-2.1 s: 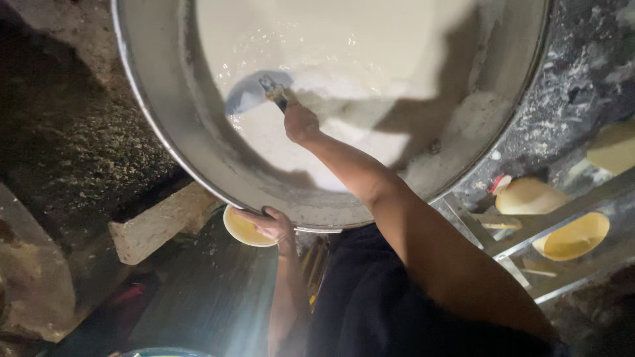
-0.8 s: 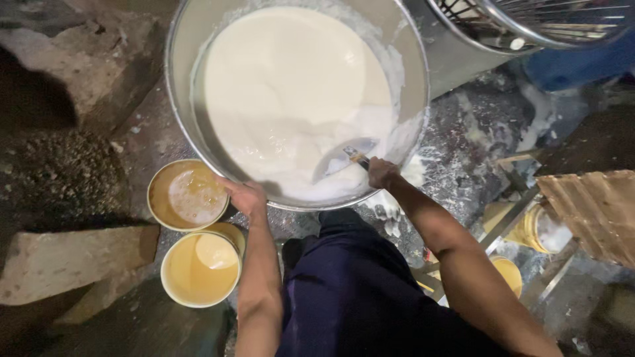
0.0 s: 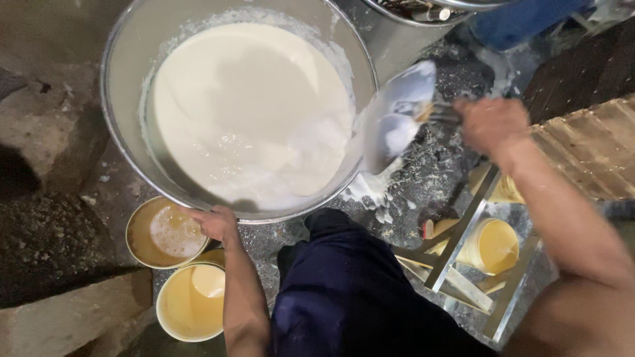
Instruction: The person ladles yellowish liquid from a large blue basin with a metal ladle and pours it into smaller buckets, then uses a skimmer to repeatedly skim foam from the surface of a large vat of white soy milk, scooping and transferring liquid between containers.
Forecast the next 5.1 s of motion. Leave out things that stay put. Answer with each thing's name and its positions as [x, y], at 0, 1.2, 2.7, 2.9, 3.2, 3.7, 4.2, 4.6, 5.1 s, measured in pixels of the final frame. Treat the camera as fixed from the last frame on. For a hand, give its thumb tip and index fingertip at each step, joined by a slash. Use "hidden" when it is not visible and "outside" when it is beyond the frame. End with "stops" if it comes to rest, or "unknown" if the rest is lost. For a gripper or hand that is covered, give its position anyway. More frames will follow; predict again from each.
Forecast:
wide shallow metal ladle with black handle: [400, 115] [326, 107] [208, 149] [216, 155] [242, 167] [296, 168] [339, 154] [388, 116] [411, 77]
left hand: [212, 204]/[167, 206] [206, 196]/[160, 194] [201, 198]/[154, 198] [202, 198]/[155, 200] [204, 199]/[154, 201] [216, 203]/[167, 202] [214, 203]/[169, 204] [237, 212]/[210, 207] [211, 206]/[169, 210]
right hand: [476, 119]/[464, 113] [312, 128]/[318, 130] [234, 160]/[230, 142] [244, 167]/[243, 154] [276, 174]/[276, 163] [322, 182]/[319, 170] [380, 160]/[376, 147] [450, 113]/[441, 95] [481, 74]/[477, 74]

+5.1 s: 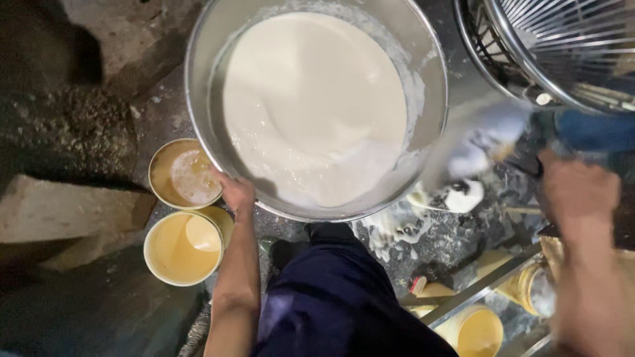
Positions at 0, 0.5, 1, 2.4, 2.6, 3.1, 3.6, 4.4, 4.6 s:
wide shallow metal ladle with black handle: [481, 144] [389, 96] [383, 135] [265, 110] [263, 119] [286, 149] [331, 168] [417, 177] [462, 174]
right hand: [554, 175]/[550, 173] [390, 134]/[400, 131] [362, 147]/[362, 154] [280, 129]/[286, 113] [279, 137]/[283, 124] [307, 174]/[309, 162] [354, 190]/[358, 179] [468, 213]/[468, 192] [545, 204]/[529, 188]

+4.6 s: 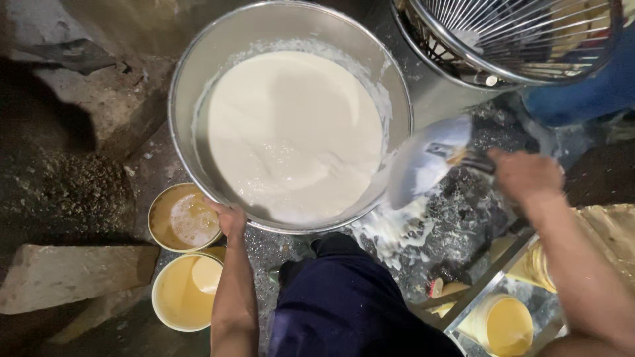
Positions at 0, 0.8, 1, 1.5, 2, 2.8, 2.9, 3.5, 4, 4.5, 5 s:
wide shallow metal ladle with black handle: [432, 159] [298, 64] [284, 62] [248, 97] [253, 124] [325, 136] [338, 140] [315, 91] [258, 73] [254, 110] [284, 124]
left hand: [232, 202]/[197, 197] [230, 200]/[191, 192] [228, 201]/[192, 195] [230, 217]/[197, 210] [228, 209]/[195, 195] [230, 197]/[192, 189] [230, 195]/[190, 185] [228, 206]/[193, 197] [226, 206]/[192, 195] [225, 212]/[192, 204] [226, 201]/[189, 192]
right hand: [508, 168]/[493, 158] [321, 111]/[331, 103] [287, 95]/[299, 88] [256, 112]/[262, 102] [264, 134]/[270, 129] [331, 151]/[334, 145] [347, 160]/[351, 155] [352, 131]/[358, 131] [272, 99]/[280, 89] [260, 121]/[267, 110] [295, 135]/[301, 130]

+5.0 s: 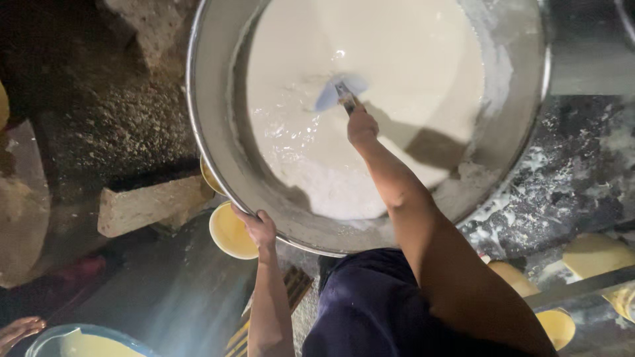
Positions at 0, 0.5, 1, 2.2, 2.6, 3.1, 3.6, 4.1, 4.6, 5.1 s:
wide shallow metal ladle with black handle: [341, 92] [407, 128] [407, 109] [311, 78] [364, 112] [435, 147] [395, 36] [433, 63] [447, 109] [432, 163]
left hand: [258, 204]/[220, 193] [260, 204]/[222, 193] [259, 201]/[235, 197] [253, 201]/[230, 199] [258, 199]/[235, 198] [264, 198]/[241, 197] [259, 202]/[236, 200] [258, 204]/[235, 207] [256, 207]/[230, 213] [257, 204]/[231, 206]
right hand: [353, 110]/[364, 100] [414, 164]/[427, 148] [454, 173]/[456, 167] [328, 92]/[341, 80] [367, 146]/[382, 129] [454, 187]/[466, 175] [415, 101]/[442, 74] [413, 84]/[432, 77] [421, 133]/[424, 139] [398, 176]/[393, 182]

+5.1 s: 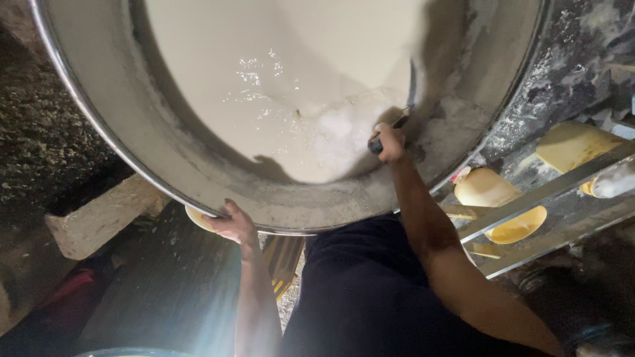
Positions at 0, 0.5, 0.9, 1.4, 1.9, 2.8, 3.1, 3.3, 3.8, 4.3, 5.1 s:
wide shallow metal ladle with black handle: [410, 94] [361, 77] [274, 54] [236, 107] [292, 130] [421, 157] [498, 194] [579, 225] outside outside [231, 37]
left hand: [224, 193]/[195, 201] [221, 192]/[194, 198] [218, 189]/[193, 193] [218, 192]/[194, 196] [215, 184]/[189, 181] [226, 173]/[202, 167] [226, 171]/[205, 165] [226, 173]/[202, 168] [225, 186]/[203, 184] [221, 193]/[205, 192] [221, 194]/[205, 194]
right hand: [374, 118]/[370, 126] [338, 102]/[343, 102] [282, 94]/[300, 76] [259, 121]/[264, 110] [319, 159]/[321, 137] [480, 190]/[479, 175] [610, 259]/[600, 226] outside [440, 62]/[448, 55] outside [267, 70]/[270, 29]

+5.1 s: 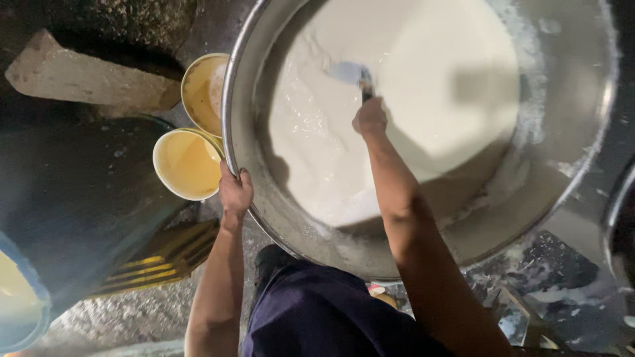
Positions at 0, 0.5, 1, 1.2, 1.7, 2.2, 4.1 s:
wide shallow metal ladle with black handle: [353, 74] [398, 154] [256, 146] [174, 142] outside outside [245, 131]
left hand: [246, 160]/[233, 149] [255, 157]/[249, 153] [240, 163]/[231, 144] [183, 185]/[171, 170] [10, 307]/outside [17, 299]/[5, 309] [71, 251]/[49, 256]
right hand: [354, 113]/[380, 94] [387, 177]/[400, 164] [298, 167]/[302, 152] [248, 159]/[248, 146] [45, 213]/[44, 204] outside [286, 213]/[290, 218]

